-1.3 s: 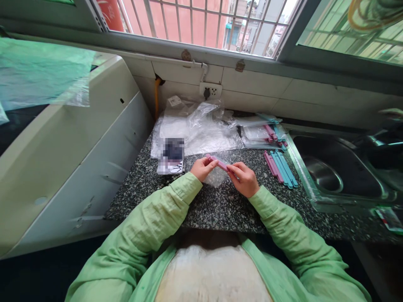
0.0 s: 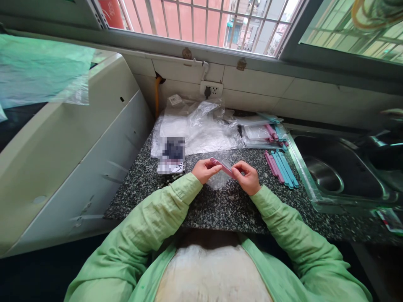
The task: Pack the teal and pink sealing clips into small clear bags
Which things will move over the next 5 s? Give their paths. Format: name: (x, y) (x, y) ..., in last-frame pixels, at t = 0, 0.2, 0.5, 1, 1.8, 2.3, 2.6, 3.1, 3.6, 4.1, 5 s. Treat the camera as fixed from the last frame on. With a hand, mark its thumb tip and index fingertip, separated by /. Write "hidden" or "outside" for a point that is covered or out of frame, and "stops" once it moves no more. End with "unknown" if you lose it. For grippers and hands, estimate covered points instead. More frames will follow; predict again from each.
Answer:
pink sealing clip: (222, 166) (223, 166) (222, 167) (223, 167) (224, 168) (224, 168) (224, 168) (225, 168) (228, 165) (229, 163) (233, 160)
small folded clear bag: (219, 177) (218, 178) (217, 179) (217, 179) (218, 181) (218, 181) (219, 180) (220, 180) (223, 176) (225, 175) (228, 172)
left hand: (225, 167)/(221, 168) (224, 167)/(221, 169) (225, 169)/(221, 171) (225, 166)/(219, 167) (225, 167)/(222, 167) (225, 167)/(221, 169) (225, 167)/(221, 170) (226, 166)/(222, 168) (227, 170)/(221, 175) stops
right hand: (233, 168)/(232, 171) (230, 170)/(230, 170) (226, 174)/(228, 176) (227, 173)/(229, 175) (227, 173)/(227, 173) (227, 173)/(228, 173) (227, 173)/(228, 173) (228, 172)/(229, 173) (232, 169)/(234, 171) (234, 167)/(235, 169) (237, 166)/(238, 168)

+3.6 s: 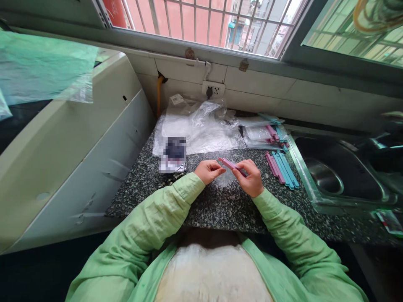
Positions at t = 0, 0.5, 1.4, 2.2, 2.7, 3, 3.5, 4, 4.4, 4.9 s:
pink sealing clip: (229, 165) (231, 163) (234, 160) (235, 158) (232, 163) (226, 170) (230, 160) (230, 160) (229, 158) (226, 154)
small folded clear bag: (225, 176) (226, 175) (229, 172) (231, 170) (228, 176) (225, 184) (229, 172) (228, 172) (228, 171) (226, 167)
left hand: (229, 170)/(222, 175) (229, 169)/(221, 175) (227, 171)/(221, 177) (228, 173)/(217, 180) (228, 172)/(222, 170) (227, 173)/(223, 174) (223, 165)/(220, 167) (222, 163)/(220, 166) (221, 162)/(219, 166) (219, 159)/(216, 164)
right hand: (233, 169)/(235, 171) (235, 167)/(237, 169) (238, 166)/(240, 168) (239, 163)/(240, 165) (237, 167)/(237, 168) (230, 174)/(233, 174) (235, 167)/(236, 165) stops

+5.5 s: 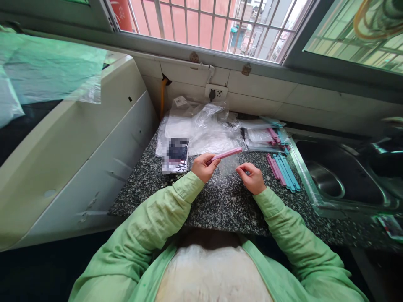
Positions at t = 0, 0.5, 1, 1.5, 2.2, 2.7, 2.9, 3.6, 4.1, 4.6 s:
pink sealing clip: (227, 154) (227, 155) (227, 162) (227, 167) (269, 134) (276, 126) (273, 127) stops
small folded clear bag: (227, 166) (226, 166) (224, 170) (222, 175) (259, 141) (268, 134) (264, 133) (260, 134) stops
crinkled clear plastic bag: (212, 122) (212, 122) (212, 122) (212, 122) (212, 122) (212, 122) (212, 122) (212, 125) (215, 122) (245, 112)
left hand: (220, 159)/(219, 162) (220, 160)/(220, 160) (224, 162)/(219, 163) (225, 163)/(220, 166) (254, 143)/(251, 147) (268, 137)/(266, 138) (260, 133)/(260, 134) (190, 115)/(186, 120) (193, 124)/(193, 125) unknown
right hand: (237, 168)/(237, 172) (235, 169)/(237, 174) (238, 167)/(242, 160) (231, 174)/(234, 167) (272, 144)/(274, 144) (279, 131)/(280, 131) (277, 132)/(279, 131) (231, 113)/(231, 114) (234, 103)/(232, 105) (264, 110)/(264, 113)

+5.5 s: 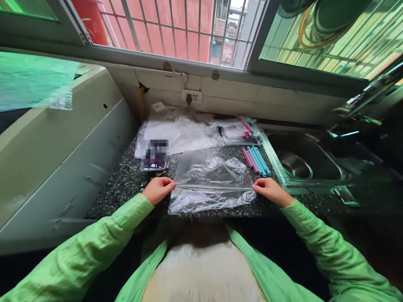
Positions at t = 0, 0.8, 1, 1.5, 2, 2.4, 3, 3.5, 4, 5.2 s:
crinkled clear plastic bag: (212, 180) (209, 187) (209, 187) (209, 187) (209, 186) (215, 181) (217, 177) (216, 179) (215, 182) (216, 189)
left hand: (177, 184)/(174, 189) (183, 183)/(180, 177) (182, 182)/(180, 176) (181, 183)/(177, 174) (180, 181)/(176, 176) (181, 183)/(179, 175) (181, 186)/(180, 184) (184, 209)/(190, 204) (177, 211)/(183, 209) (239, 156)/(243, 156)
right hand: (252, 187)/(254, 191) (237, 159)/(238, 159) (240, 159)/(239, 160) (237, 159)/(238, 160) (237, 159)/(238, 158) (240, 151)/(240, 151) (250, 151)/(250, 152) (256, 184)/(261, 189) (262, 191)/(266, 194) (253, 189)/(258, 191)

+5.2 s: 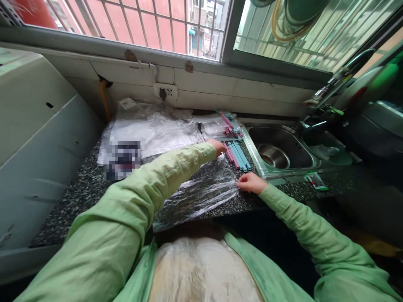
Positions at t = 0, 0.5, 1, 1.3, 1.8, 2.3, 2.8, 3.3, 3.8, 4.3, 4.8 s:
crinkled clear plastic bag: (198, 189) (202, 189) (196, 182) (186, 187) (191, 188) (190, 189) (191, 190) (196, 186) (195, 187) (193, 191) (186, 195)
left hand: (220, 153)/(224, 152) (217, 147)/(217, 148) (186, 139)/(185, 140) (163, 163)/(160, 165) (157, 185)/(155, 186) (181, 157)/(177, 160) (189, 163)/(187, 163) (186, 157)/(184, 157) (188, 208)/(191, 200) (192, 223)/(194, 221) (167, 218)/(172, 216)
right hand: (235, 185)/(240, 187) (242, 178)/(243, 179) (233, 172)/(234, 171) (203, 206)/(207, 208) (197, 225)/(201, 222) (227, 191)/(227, 189) (223, 189)/(225, 192) (224, 181)/(226, 183) (226, 185)/(229, 186) (223, 183)/(225, 185) (206, 189)/(203, 190)

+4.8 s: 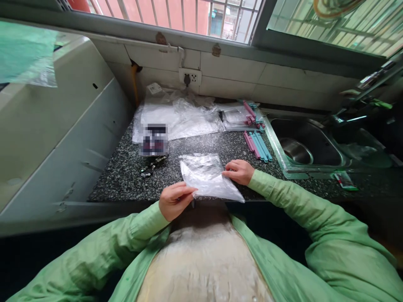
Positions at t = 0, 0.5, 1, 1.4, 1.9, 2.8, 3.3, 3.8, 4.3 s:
crinkled clear plastic bag: (208, 177) (208, 168) (204, 164) (204, 165) (204, 165) (206, 162) (202, 161) (211, 159) (203, 153)
left hand: (194, 193)/(198, 192) (189, 165)/(187, 169) (189, 177)/(186, 181) (189, 172)/(183, 179) (192, 181)/(190, 178) (192, 175)/(191, 176) (190, 167)/(190, 168) (192, 151)/(192, 154) (195, 157)/(191, 158)
right hand: (226, 174)/(222, 175) (225, 176)/(227, 179) (223, 171)/(227, 177) (225, 171)/(229, 175) (223, 176)/(226, 176) (231, 163)/(231, 166) (216, 165)/(217, 164) (234, 146)/(231, 143) (206, 144)/(209, 148)

